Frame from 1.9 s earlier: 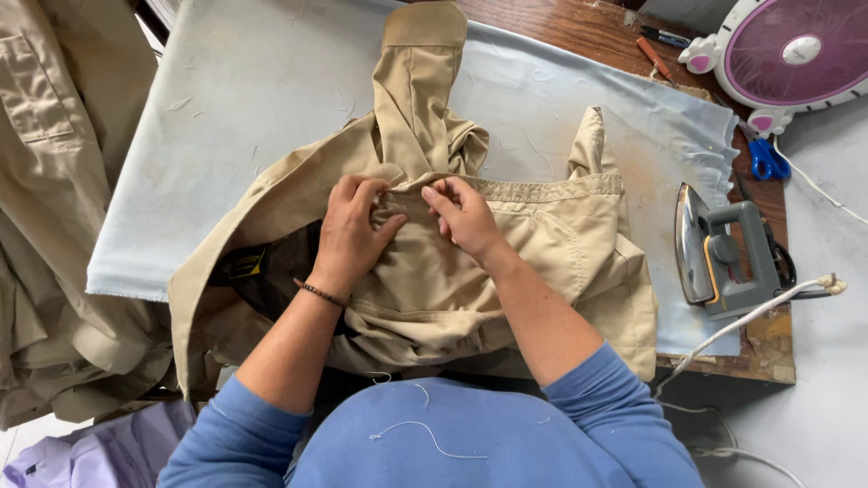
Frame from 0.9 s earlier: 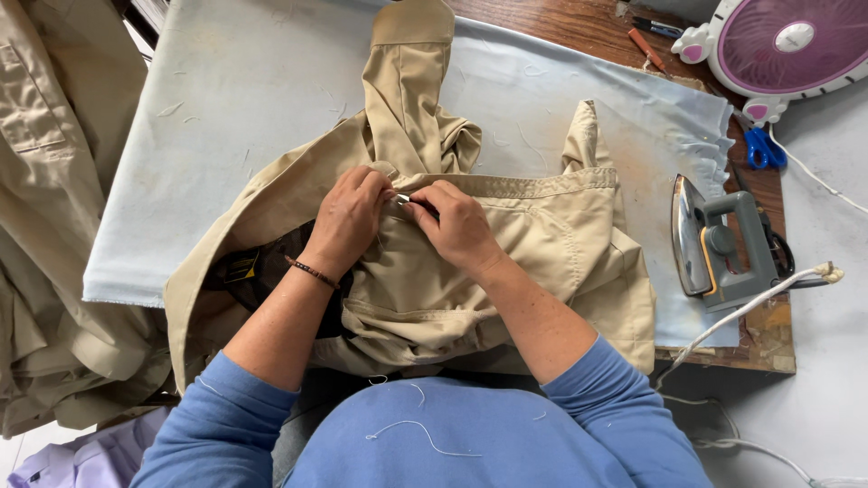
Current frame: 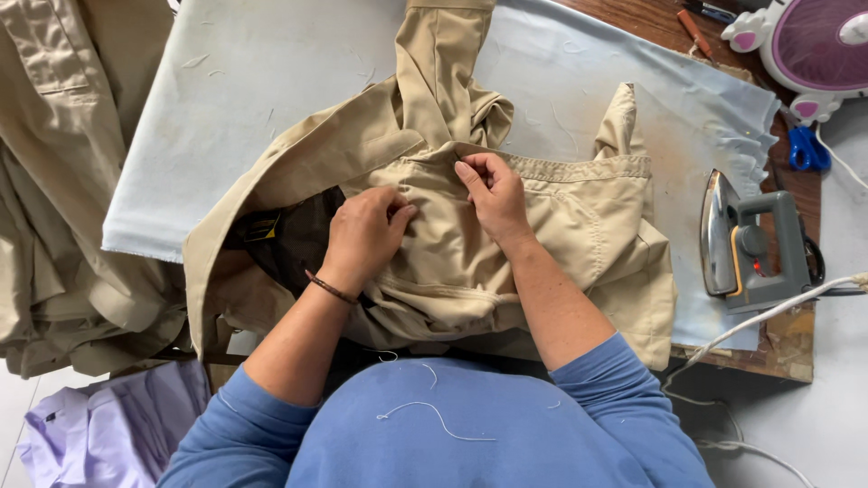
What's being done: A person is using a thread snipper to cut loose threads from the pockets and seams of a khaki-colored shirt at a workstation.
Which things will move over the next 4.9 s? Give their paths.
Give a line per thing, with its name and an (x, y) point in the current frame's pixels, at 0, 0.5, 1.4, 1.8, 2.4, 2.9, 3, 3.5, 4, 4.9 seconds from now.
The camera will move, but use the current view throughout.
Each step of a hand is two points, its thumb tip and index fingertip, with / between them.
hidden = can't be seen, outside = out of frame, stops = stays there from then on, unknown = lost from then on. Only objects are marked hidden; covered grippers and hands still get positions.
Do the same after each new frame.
khaki shirt: (434, 237) (432, 237) (432, 227) (428, 234) (425, 231) (443, 241) (446, 237) (457, 233) (437, 228) (412, 245)
black thread snipper: (477, 174) (497, 167) (448, 296) (465, 279) (525, 283) (519, 286) (533, 284) (619, 199) (558, 180) (464, 218)
left hand: (413, 215)/(402, 217) (311, 309)/(339, 311) (423, 321)/(418, 255) (423, 319)/(413, 286) (316, 240)/(327, 230) (359, 223)/(364, 226) (340, 208)/(343, 210) (400, 239)/(391, 170) (246, 206)/(271, 204) (257, 278)/(276, 251)
right hand: (461, 172)/(465, 169) (483, 176)/(481, 169) (459, 297)/(449, 295) (443, 283)/(451, 285) (488, 308)/(483, 299) (482, 306)/(478, 297) (500, 295)/(489, 291) (617, 184)/(615, 171) (538, 175)/(535, 161) (440, 224)/(437, 212)

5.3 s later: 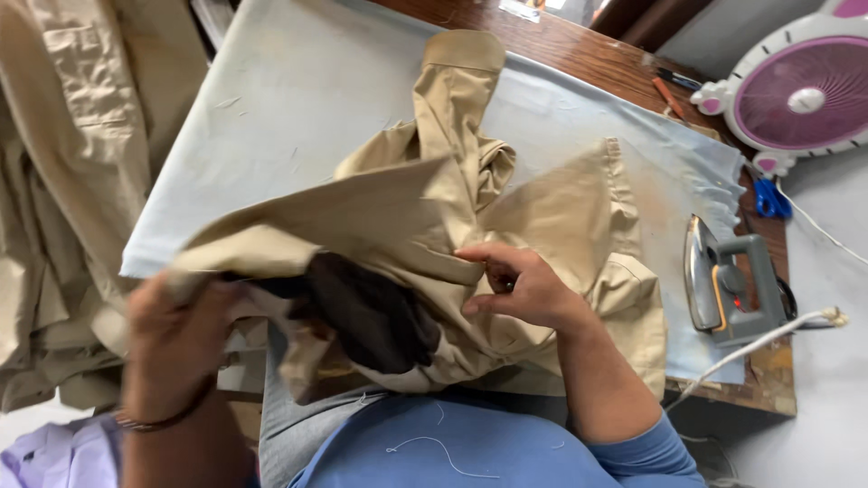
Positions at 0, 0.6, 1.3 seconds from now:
khaki shirt: (420, 264) (398, 306) (384, 301)
black thread snipper: (502, 278) (525, 260) (520, 173)
left hand: (235, 288)/(235, 271) (110, 337)/(141, 285) (120, 366)/(121, 318)
right hand: (469, 318)/(462, 262) (501, 264)/(484, 264) (504, 178)/(504, 178)

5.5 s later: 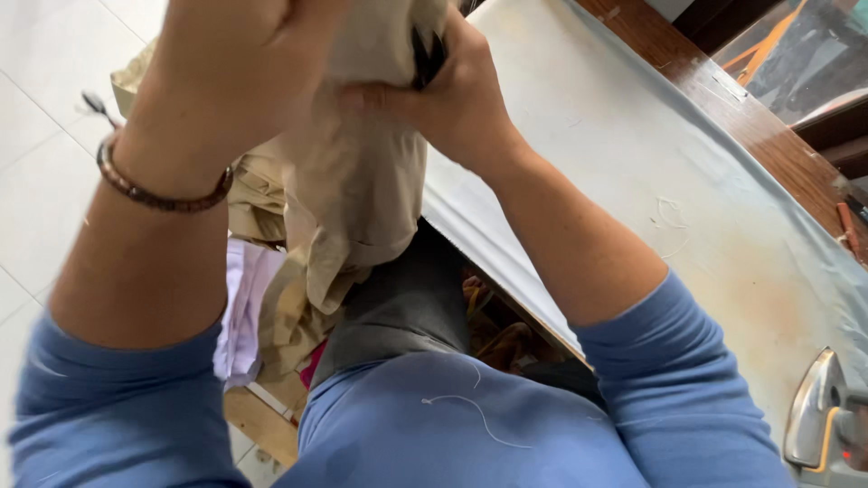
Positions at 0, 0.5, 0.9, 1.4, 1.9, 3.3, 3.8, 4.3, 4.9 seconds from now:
khaki shirt: (359, 156) (203, 123) (258, 49) outside (272, 18) stops
black thread snipper: (427, 60) (464, 117) (480, 142) (492, 161) (486, 166) stops
left hand: outside/(267, 20) (315, 259)/(245, 222) unknown
right hand: (350, 105)/(387, 32) outside unknown

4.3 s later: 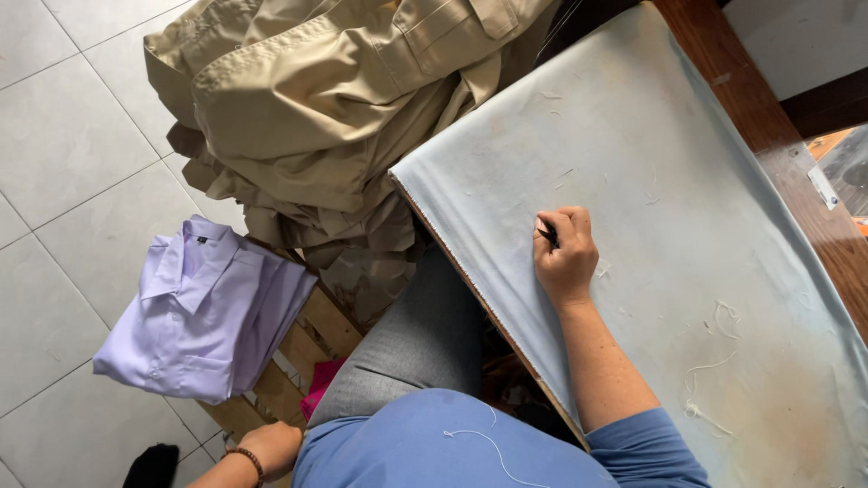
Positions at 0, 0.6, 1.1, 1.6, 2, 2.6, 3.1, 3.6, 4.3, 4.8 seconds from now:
khaki shirt: (353, 75) (353, 75) (353, 75) (353, 75) (353, 75) (353, 75) (353, 75) (353, 75) (353, 75) (411, 38)
left hand: (289, 453)/(291, 460) (345, 195)/(344, 204) (345, 325)/(338, 328) (422, 144)/(418, 155) (461, 109)/(461, 100) (350, 296)/(357, 291) (464, 105)/(460, 92) (384, 168)/(383, 167) (436, 106)/(441, 103) outside

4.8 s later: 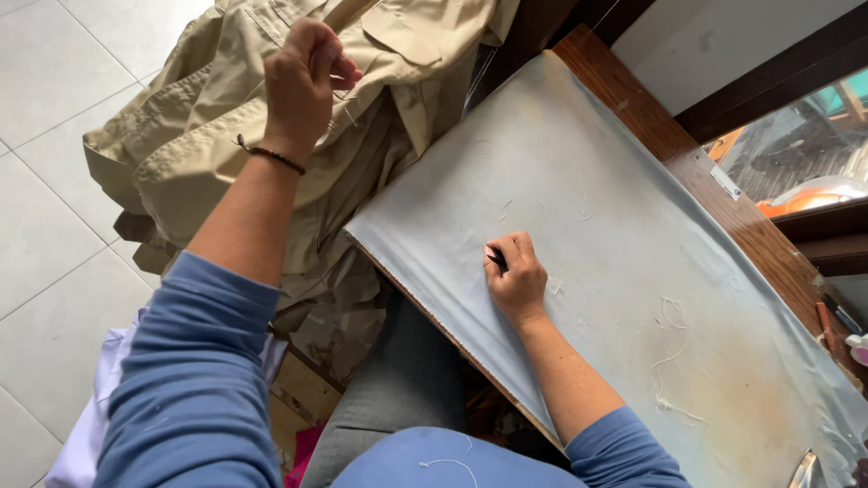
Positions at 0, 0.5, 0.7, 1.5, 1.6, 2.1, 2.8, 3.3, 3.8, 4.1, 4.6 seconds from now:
khaki shirt: (339, 108) (345, 112) (352, 116) (303, 98) stops
black thread snipper: (498, 259) (441, 144) (430, 92) (451, 228) (461, 241) (450, 264) (465, 259) (471, 252) (471, 253) (475, 248) (453, 259)
left hand: (334, 48)/(338, 60) outside/(382, 3) outside/(411, 3) (319, 363)/(320, 364) (330, 373)/(345, 362) (352, 138)/(348, 131) outside outside outside outside (249, 228)/(253, 264)
right hand: (495, 263)/(492, 258) (432, 157)/(432, 135) (416, 97)/(420, 78) (442, 236)/(438, 223) (452, 246)/(449, 231) (438, 271)/(443, 256) (459, 260)/(458, 250) (470, 256)/(467, 246) (475, 260)/(470, 243) (474, 251)/(470, 240) (471, 266)/(455, 246)

